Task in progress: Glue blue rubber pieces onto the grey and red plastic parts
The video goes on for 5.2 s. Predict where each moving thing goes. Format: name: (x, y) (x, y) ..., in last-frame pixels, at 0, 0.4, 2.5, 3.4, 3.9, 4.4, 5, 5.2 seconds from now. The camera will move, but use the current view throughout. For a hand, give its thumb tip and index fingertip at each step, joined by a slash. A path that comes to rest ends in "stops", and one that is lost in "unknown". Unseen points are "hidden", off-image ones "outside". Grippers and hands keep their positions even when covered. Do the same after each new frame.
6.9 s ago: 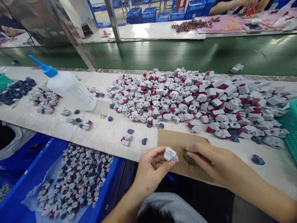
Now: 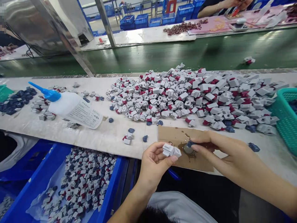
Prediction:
grey and red plastic part: (171, 151) (181, 154) hidden hidden hidden hidden hidden hidden
blue rubber piece: (190, 144) (189, 152) hidden hidden hidden hidden hidden hidden
grey and red plastic part: (181, 66) (181, 66) (161, 50) (190, 147) (187, 147) (178, 143) (183, 154) (182, 154)
blue rubber piece: hidden hidden (265, 119) (199, 144) (196, 142) (203, 147) (196, 149) (195, 151)
left hand: (180, 156)/(170, 146) (193, 163)/(180, 151) (155, 67)/(152, 62) (199, 151)/(199, 148) (200, 150)/(196, 150) (186, 143)/(186, 140) (196, 153)/(193, 153) (197, 154)/(193, 153)
right hand: (193, 148)/(192, 149) (191, 154)/(191, 158) (261, 122)/(263, 133) (203, 148)/(204, 152) (199, 143)/(202, 149) (203, 141)/(200, 146) (199, 152)/(196, 148) (199, 154)/(196, 150)

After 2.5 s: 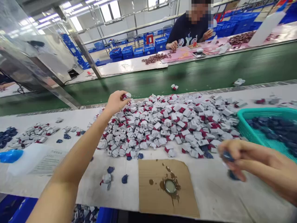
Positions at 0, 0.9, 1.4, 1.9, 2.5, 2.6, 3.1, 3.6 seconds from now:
grey and red plastic part: (127, 96) (169, 190) (166, 191) (155, 187) (165, 199) (164, 199) (146, 191) (145, 192)
blue rubber piece: (227, 156) (176, 189) (171, 187) (177, 194) (172, 198) (171, 199) (169, 187) (164, 193)
left hand: (131, 101)/(130, 97) (176, 199)/(176, 194) (174, 199)/(172, 198) (160, 192)/(162, 183) (173, 201)/(172, 200) (173, 205)/(171, 201) (151, 196)/(148, 176) (151, 197)/(146, 183)
right hand: (223, 162)/(232, 170) (179, 194)/(181, 199) (172, 191)/(179, 196) (175, 188)/(177, 191) (175, 202)/(171, 196) (176, 203)/(171, 199) (184, 195)/(175, 198) (171, 189)/(168, 196)

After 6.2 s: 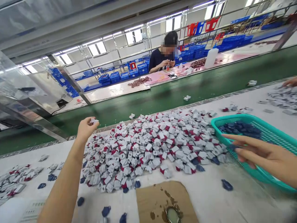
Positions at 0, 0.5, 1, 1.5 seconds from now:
grey and red plastic part: (92, 121) (134, 209) outside outside
blue rubber piece: (233, 147) (178, 215) outside outside
left hand: (99, 122)/(97, 119) (137, 213)/(135, 180) outside outside
right hand: (235, 147)/(227, 143) (177, 221)/outside outside/(170, 222) outside

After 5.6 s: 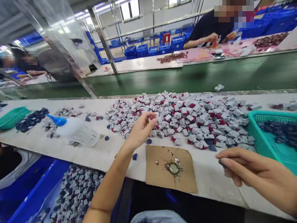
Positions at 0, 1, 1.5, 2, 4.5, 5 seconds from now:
grey and red plastic part: (152, 119) (147, 153) (145, 156) (145, 157) hidden hidden
blue rubber piece: (222, 162) (181, 165) (174, 167) (171, 167) hidden hidden
grey and red plastic part: (219, 88) (219, 88) (219, 88) (219, 88) (154, 88) (152, 140)
left hand: (156, 119)/(156, 116) (145, 153)/(146, 153) (142, 155)/(147, 151) (148, 158)/(147, 153) (157, 89)/(156, 86) (155, 145)/(154, 135)
right hand: (215, 160)/(212, 164) (180, 168)/(177, 169) (177, 169)/(172, 168) (176, 168)/(176, 173) unknown

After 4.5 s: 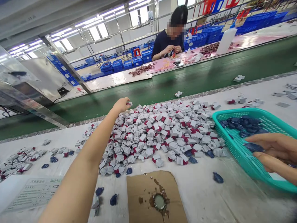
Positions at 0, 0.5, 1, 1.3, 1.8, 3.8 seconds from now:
grey and red plastic part: (129, 103) (128, 174) (135, 211) (134, 209) (135, 213) hidden
blue rubber piece: hidden (180, 212) (156, 209) (157, 205) (155, 209) hidden
left hand: (131, 106)/(130, 103) (128, 186)/(127, 170) (137, 220)/(137, 202) (136, 222)/(136, 203) outside/(133, 205) unknown

